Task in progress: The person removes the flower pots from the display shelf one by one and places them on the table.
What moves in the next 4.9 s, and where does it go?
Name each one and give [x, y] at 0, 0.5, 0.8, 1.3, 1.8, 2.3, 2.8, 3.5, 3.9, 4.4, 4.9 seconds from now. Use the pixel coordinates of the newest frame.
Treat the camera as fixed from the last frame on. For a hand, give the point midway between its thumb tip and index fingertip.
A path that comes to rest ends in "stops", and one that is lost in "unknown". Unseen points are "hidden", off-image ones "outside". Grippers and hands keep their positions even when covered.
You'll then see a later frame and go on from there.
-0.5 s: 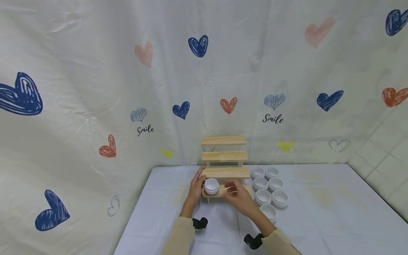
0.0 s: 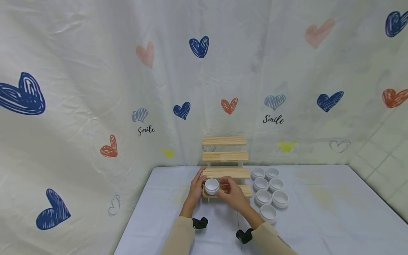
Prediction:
small white flower pot: [212, 186] [212, 186] [212, 186] [212, 186] [214, 187] [216, 187] [218, 188] [223, 191] [227, 191] [230, 193] [238, 194]
right hand: [223, 187] [219, 186] [218, 186] [218, 186] [219, 187] [221, 187] [224, 188] [228, 190] [232, 192] [235, 194] [243, 195]

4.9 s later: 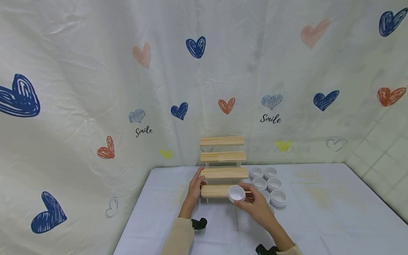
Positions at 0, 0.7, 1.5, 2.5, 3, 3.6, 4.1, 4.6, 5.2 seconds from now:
small white flower pot: [237, 193] [248, 196] [262, 199] [275, 203] [281, 205] [286, 208] [287, 211] [286, 213] [285, 214]
right hand: [241, 194] [253, 195] [267, 198] [281, 201] [286, 204] [292, 207] [293, 210] [292, 213] [292, 215]

